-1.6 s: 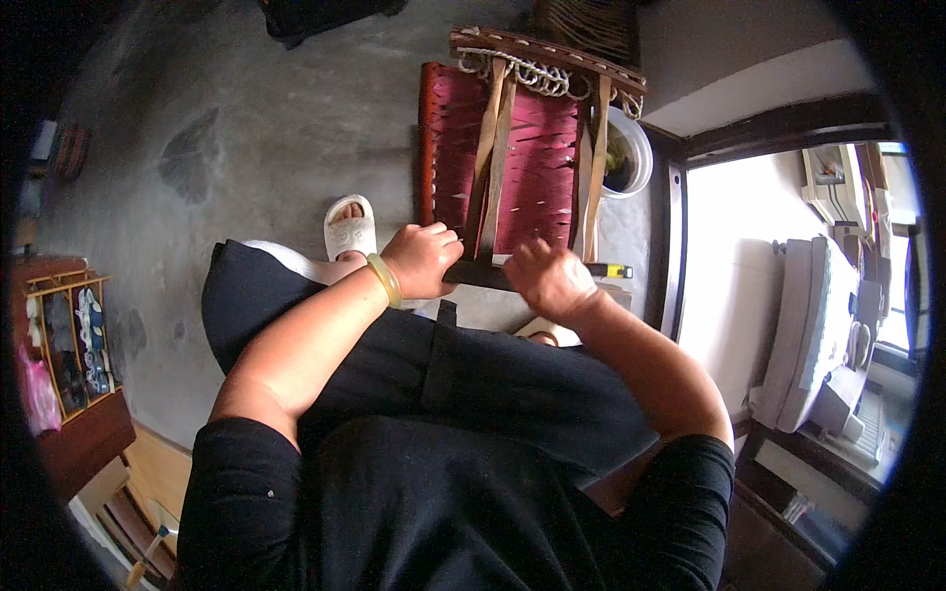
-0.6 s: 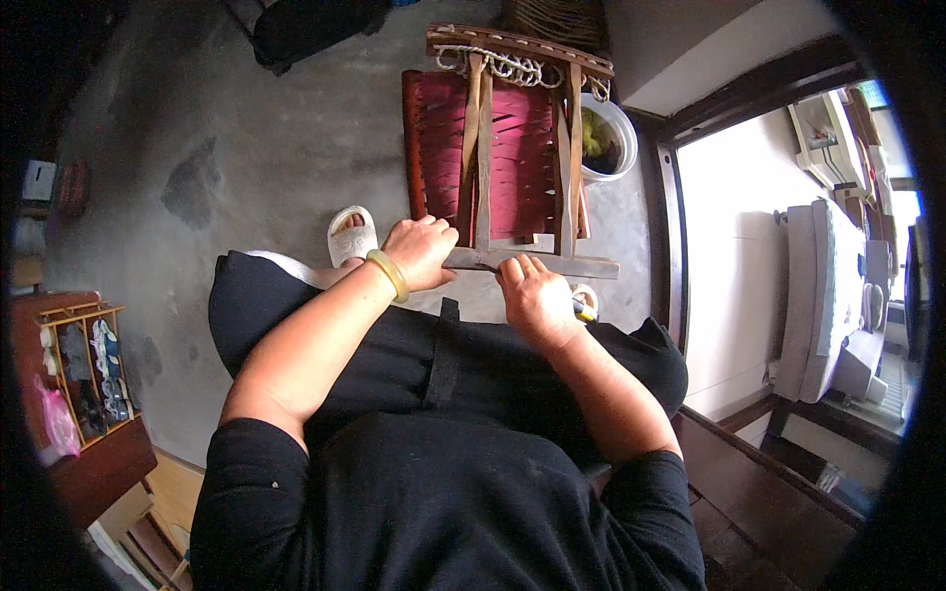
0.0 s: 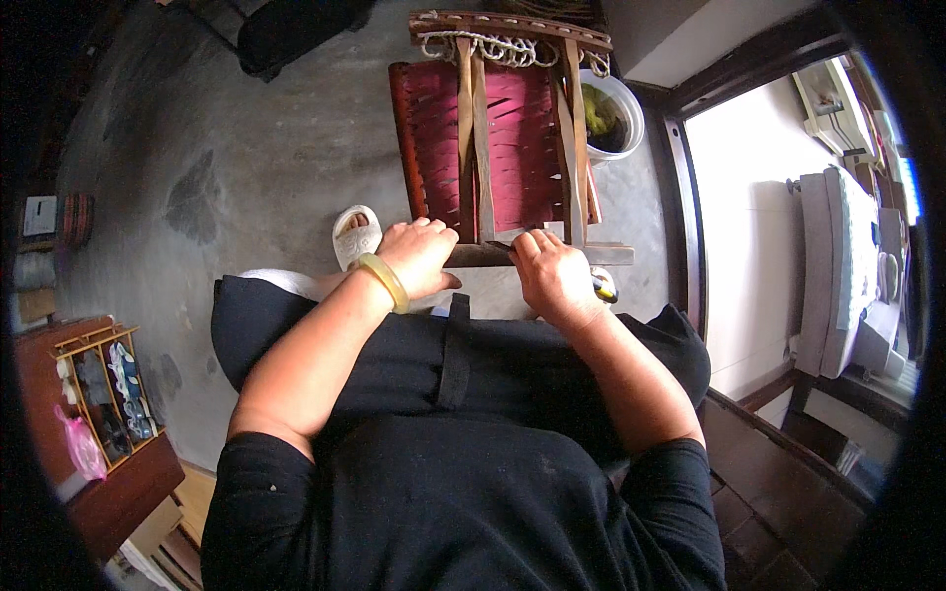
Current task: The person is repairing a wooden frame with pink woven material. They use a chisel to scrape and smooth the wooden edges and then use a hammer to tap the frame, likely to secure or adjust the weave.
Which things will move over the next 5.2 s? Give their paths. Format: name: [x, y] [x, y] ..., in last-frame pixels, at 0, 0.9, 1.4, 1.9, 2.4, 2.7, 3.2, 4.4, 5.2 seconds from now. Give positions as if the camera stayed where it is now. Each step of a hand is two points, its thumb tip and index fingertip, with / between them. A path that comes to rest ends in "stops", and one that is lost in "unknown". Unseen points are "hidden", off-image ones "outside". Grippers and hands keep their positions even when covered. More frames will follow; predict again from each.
black and yellow utility knife: [551, 269] [530, 273] [445, 185] [443, 186] [445, 190] [439, 192] [438, 199] [432, 200] [433, 193]
left hand: [451, 283]/[448, 245] [527, 274]/[540, 263] [447, 212]/[439, 194] [450, 196]/[436, 178] [449, 198]/[433, 182] [442, 204]/[443, 184] [438, 213]/[447, 192] [434, 211]/[439, 192] [439, 205]/[441, 186]
right hand: [521, 260]/[523, 252] [552, 218]/[532, 218] [502, 288]/[509, 253] [493, 265]/[494, 288] [504, 249]/[487, 269] [501, 248]/[486, 270] [501, 250]/[479, 264] [501, 237]/[481, 252] [502, 235]/[480, 251]

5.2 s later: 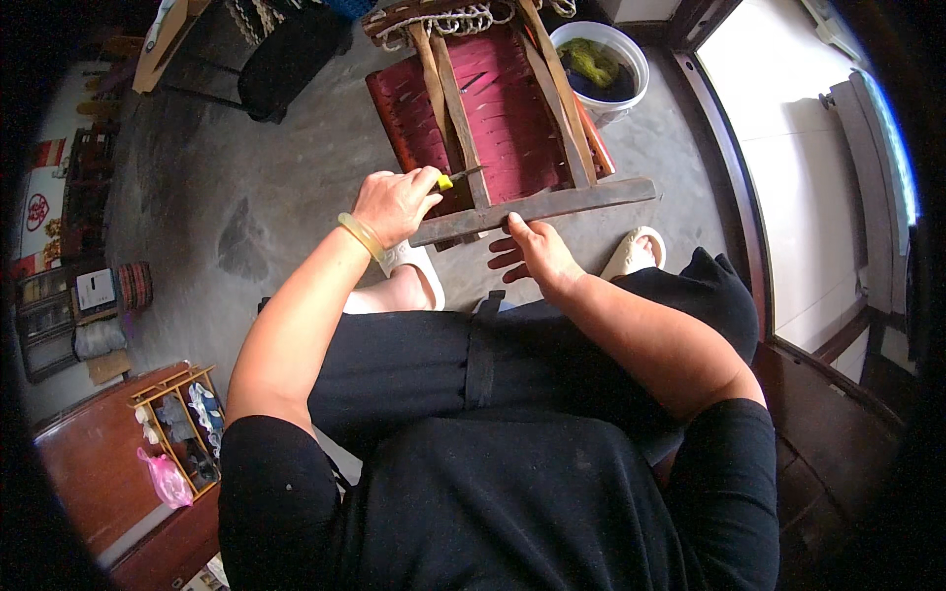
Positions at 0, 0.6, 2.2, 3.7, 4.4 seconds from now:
black and yellow utility knife: [429, 188] [435, 182] [435, 202] [421, 130] [430, 156]
left hand: [438, 198]/[435, 179] [453, 188]/[443, 173] [460, 205]/[441, 197] [442, 126]/[421, 127] [455, 155]/[432, 150]

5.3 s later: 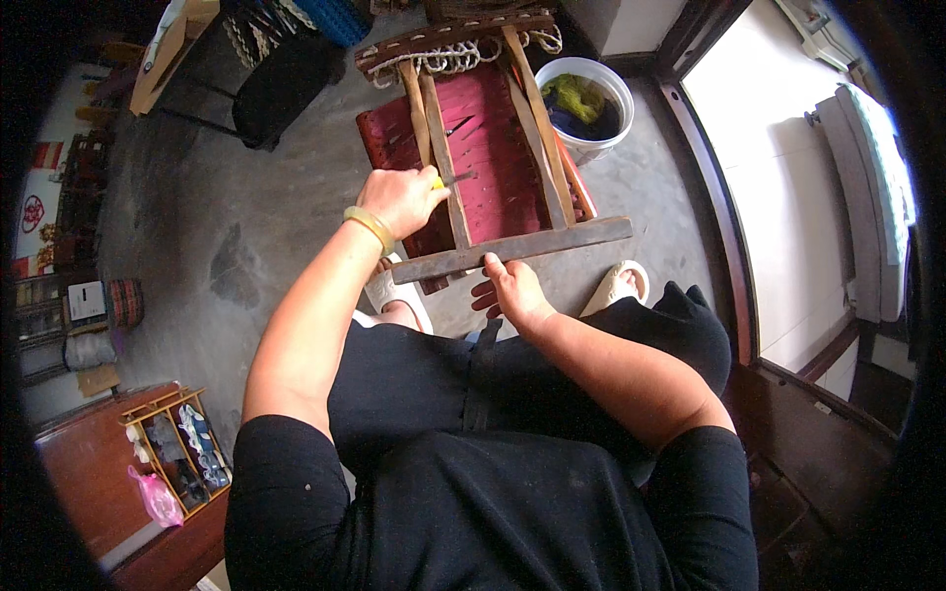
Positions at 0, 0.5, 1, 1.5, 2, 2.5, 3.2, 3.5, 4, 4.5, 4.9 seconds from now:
black and yellow utility knife: [423, 189] [417, 205] [407, 209] [404, 224] [404, 222] [406, 229] [413, 237] [410, 223] [415, 241] [404, 221] [412, 240]
left hand: [446, 193]/[426, 188] [442, 211]/[422, 206] [431, 209]/[412, 212] [430, 214]/[406, 224] [430, 214]/[406, 223] [436, 224]/[411, 227] [442, 233]/[417, 233] [434, 216]/[412, 218] [443, 237]/[417, 236] [429, 212]/[404, 216] [437, 236]/[414, 235]

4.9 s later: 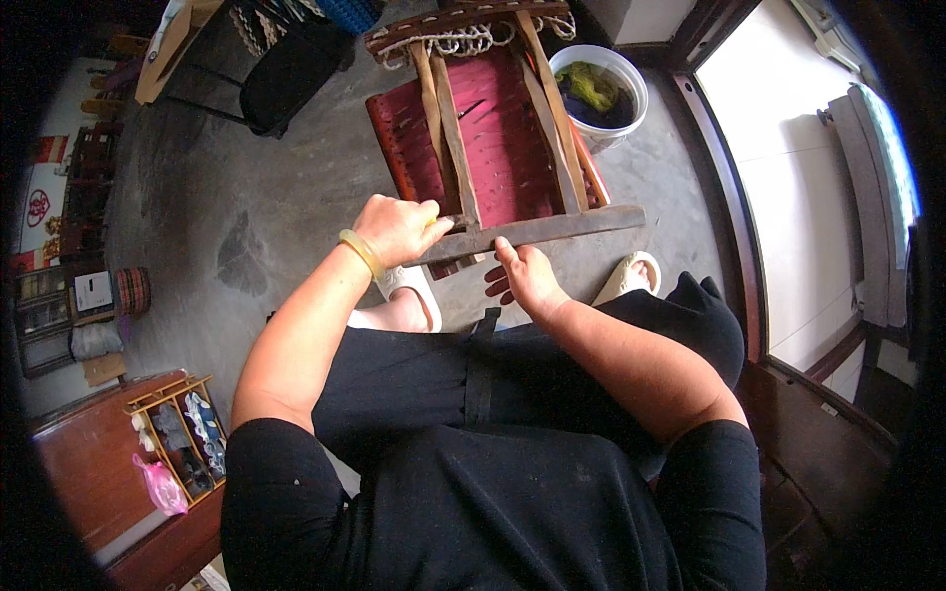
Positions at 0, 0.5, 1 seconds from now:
black and yellow utility knife: [421, 226] [416, 223] [416, 207]
left hand: [447, 222]/[423, 221] [443, 219]/[416, 220] [442, 201]/[417, 205]

